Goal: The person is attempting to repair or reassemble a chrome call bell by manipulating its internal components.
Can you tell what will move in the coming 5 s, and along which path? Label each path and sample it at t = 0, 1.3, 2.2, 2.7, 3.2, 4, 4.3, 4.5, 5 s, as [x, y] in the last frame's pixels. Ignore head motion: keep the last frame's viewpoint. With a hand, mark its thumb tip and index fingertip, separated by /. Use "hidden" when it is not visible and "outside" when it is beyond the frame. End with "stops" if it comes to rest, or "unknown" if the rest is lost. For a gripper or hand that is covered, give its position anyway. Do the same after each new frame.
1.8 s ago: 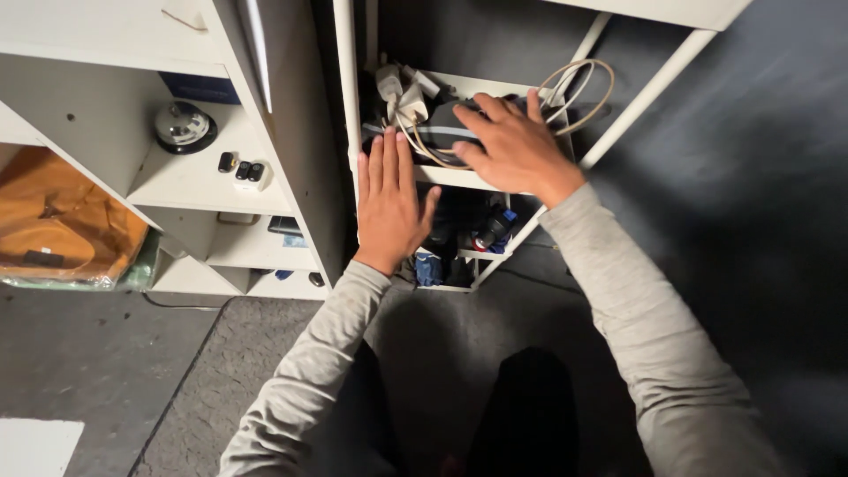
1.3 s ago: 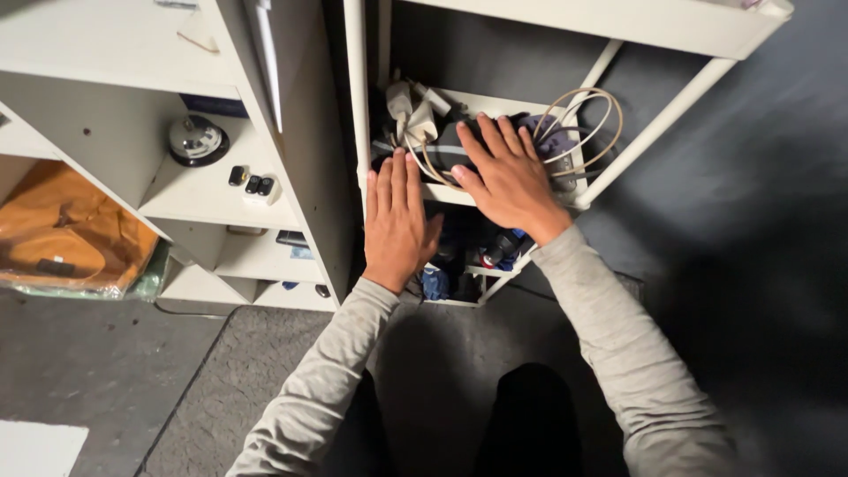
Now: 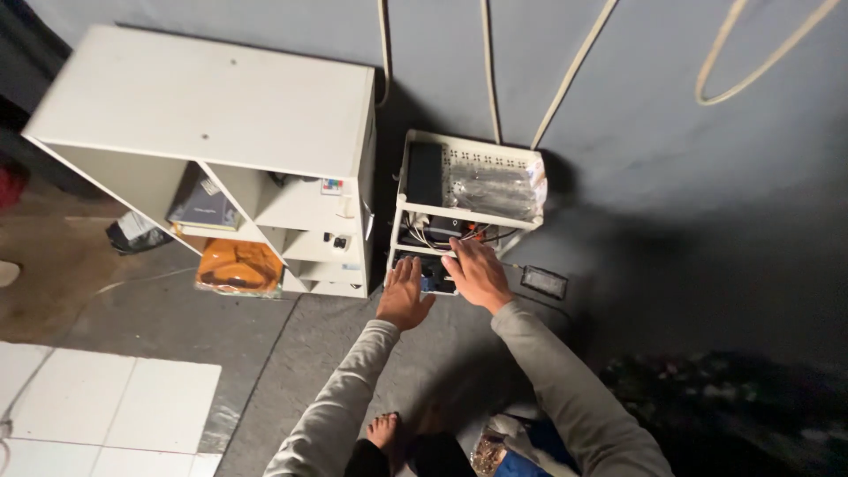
left hand: [434, 296]/[414, 256] outside/[64, 469] outside outside outside/[57, 207] outside/[85, 245] outside/[33, 202] outside/[34, 214] outside/[70, 281]
right hand: [444, 258]/[451, 238] [165, 462]/[168, 373] outside outside outside/[23, 190] [28, 235]/[102, 209] outside outside outside/[84, 317]

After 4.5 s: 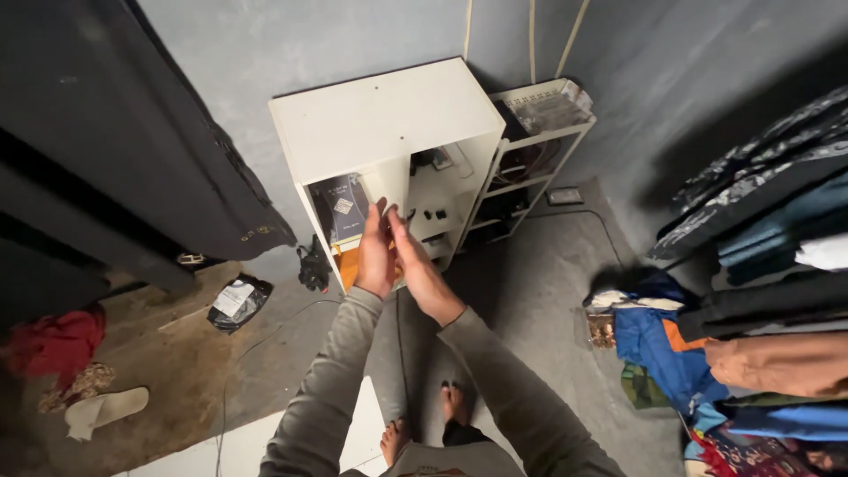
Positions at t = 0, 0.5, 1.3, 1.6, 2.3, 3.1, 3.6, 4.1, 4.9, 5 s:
left hand: [369, 209]/[386, 201] [414, 237]/[427, 227] [506, 318]/[502, 297] [508, 334]/[504, 312] [502, 460]/[498, 427] [549, 421]/[540, 449] [569, 394]/[571, 406] [598, 336]/[548, 303] [479, 220]/[434, 187] [459, 209]/[417, 175]
right hand: [401, 230]/[390, 212] [495, 232]/[486, 212] [635, 280]/[611, 250] [649, 295]/[625, 262] [633, 399]/[613, 353] [634, 376]/[638, 378] [647, 362]/[644, 359] [652, 310]/[647, 263] [509, 216]/[513, 159] [494, 201]/[496, 144]

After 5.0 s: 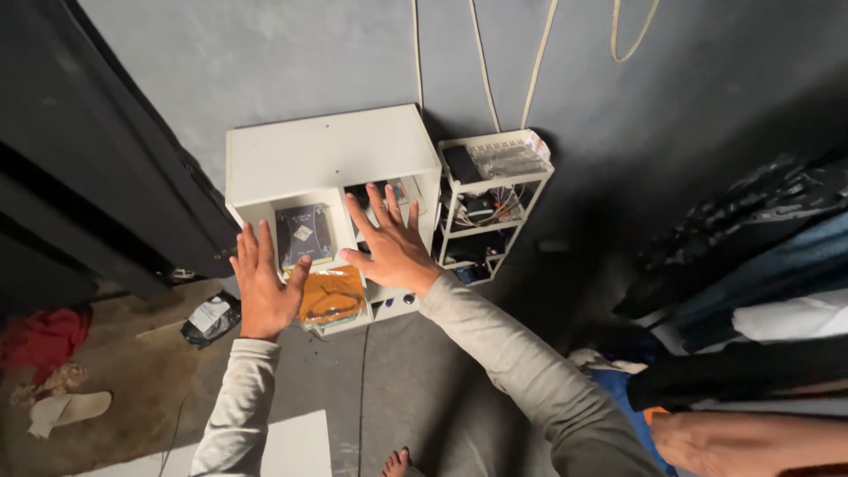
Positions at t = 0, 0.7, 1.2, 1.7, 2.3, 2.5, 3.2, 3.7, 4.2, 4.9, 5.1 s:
left hand: [308, 259]/[261, 221] [303, 196]/[269, 169] [283, 168]/[253, 155] [270, 143]/[226, 135] [267, 146]/[224, 136] [263, 142]/[222, 132] [263, 145]/[224, 133] [263, 144]/[222, 133] [262, 149]/[223, 139] stops
right hand: [345, 254]/[353, 195] [376, 184]/[386, 143] [397, 142]/[406, 120] [396, 126]/[407, 109] [389, 120]/[406, 97] [388, 123]/[409, 101] [389, 130]/[414, 108] stops

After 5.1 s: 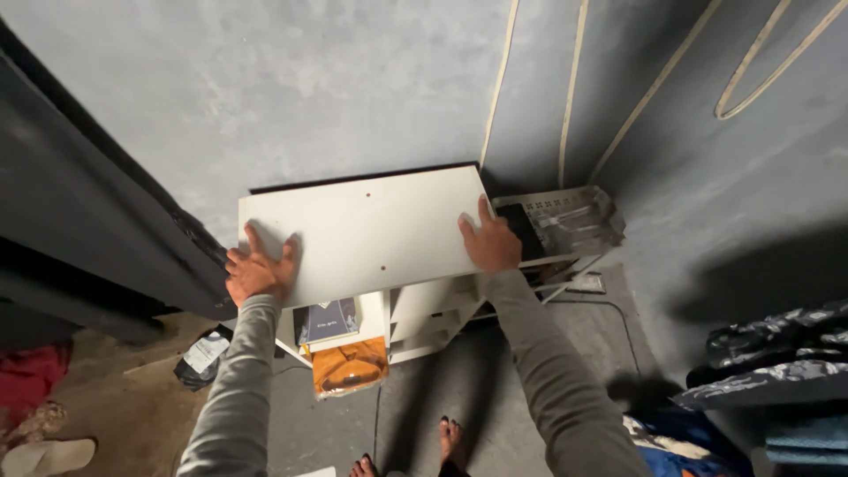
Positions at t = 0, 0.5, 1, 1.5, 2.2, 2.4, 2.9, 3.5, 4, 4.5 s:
left hand: [293, 243]/[243, 223] [312, 249]/[265, 222] [321, 249]/[278, 217] [322, 253]/[288, 219] [326, 246]/[286, 216] [330, 246]/[284, 221] [303, 246]/[245, 241] [305, 241]/[287, 217] [305, 245]/[282, 223] [299, 249]/[252, 238]
right hand: [461, 221]/[483, 195] [455, 240]/[477, 216] [437, 250]/[462, 224] [373, 272]/[380, 234] [380, 259]/[377, 230] stops

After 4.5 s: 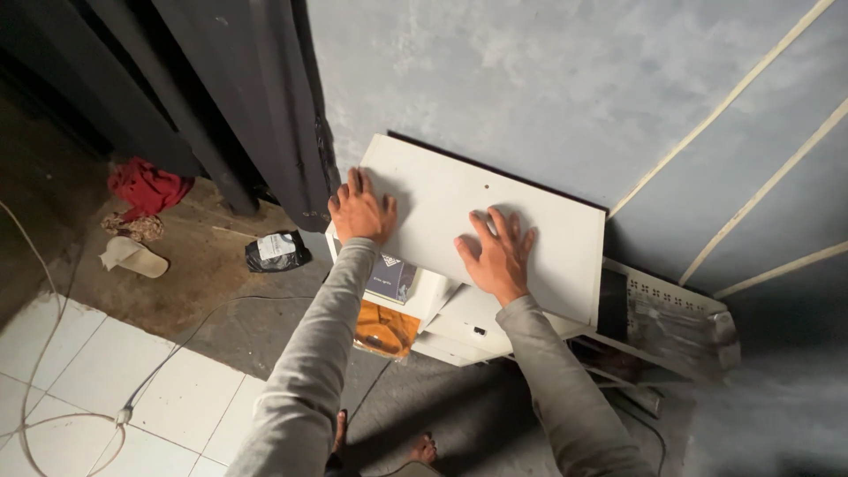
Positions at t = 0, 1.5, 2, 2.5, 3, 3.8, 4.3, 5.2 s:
left hand: [389, 199]/[357, 167] [343, 293]/[347, 232] [322, 323]/[314, 284] [276, 401]/[334, 378] [280, 445]/[345, 429] outside outside outside
right hand: [457, 245]/[472, 216] [382, 257]/[414, 221] [378, 322]/[408, 280] [330, 453]/[370, 391] outside/[308, 464] outside outside/[239, 433] outside/[177, 441]

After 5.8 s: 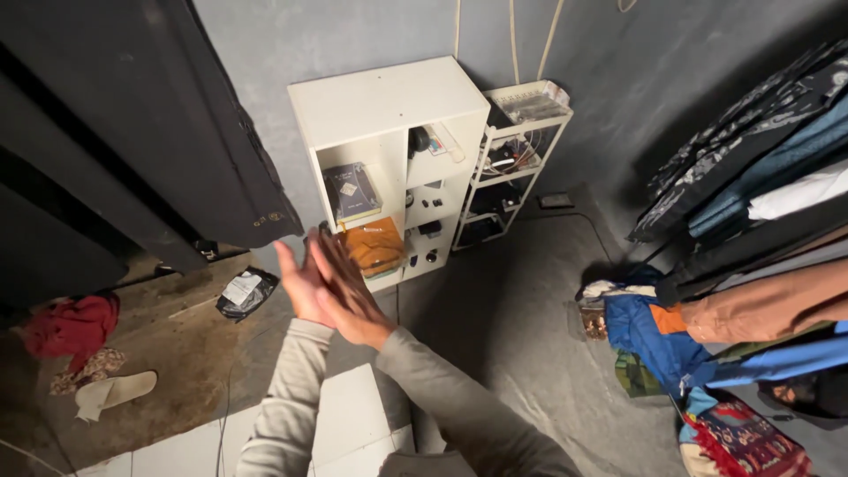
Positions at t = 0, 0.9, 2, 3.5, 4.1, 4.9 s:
left hand: [282, 243]/[331, 231] [501, 242]/[494, 218] [487, 308]/[480, 300] [470, 263]/[462, 275] [496, 272]/[491, 284] [467, 289]/[461, 304]
right hand: [319, 291]/[319, 243] [520, 215]/[509, 191] [526, 219]/[529, 203] [514, 111]/[510, 103] [498, 121]/[490, 113] [466, 78]/[461, 68]

